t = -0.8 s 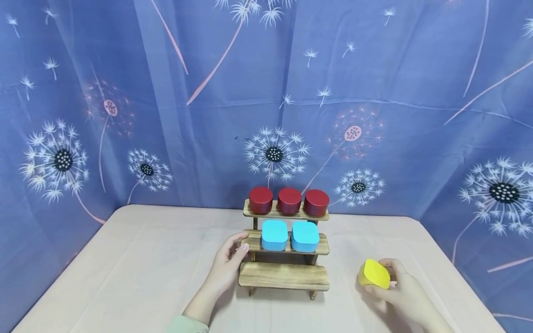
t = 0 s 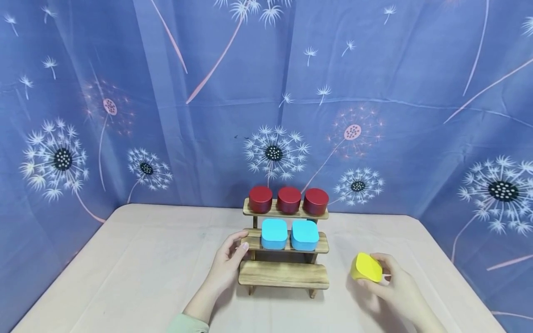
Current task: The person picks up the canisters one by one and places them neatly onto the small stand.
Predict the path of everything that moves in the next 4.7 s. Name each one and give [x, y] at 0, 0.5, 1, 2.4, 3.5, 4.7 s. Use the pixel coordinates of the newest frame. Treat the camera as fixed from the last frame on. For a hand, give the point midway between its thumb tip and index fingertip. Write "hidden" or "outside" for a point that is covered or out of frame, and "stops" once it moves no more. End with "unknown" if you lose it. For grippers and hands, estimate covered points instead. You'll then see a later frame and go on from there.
yellow square canister: [366, 268] [363, 266] [358, 266] [342, 271] [330, 272] [306, 278]
right hand: [367, 267] [364, 264] [359, 265] [343, 269] [330, 271] [307, 279]

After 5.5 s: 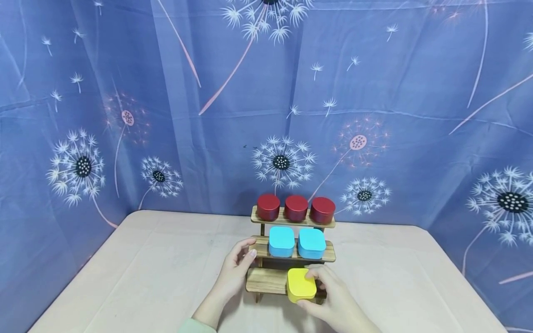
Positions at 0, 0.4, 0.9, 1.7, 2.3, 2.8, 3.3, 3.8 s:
right hand: [304, 291] [306, 290] [304, 289] [304, 288] [307, 288] [307, 287] [306, 286] [314, 281]

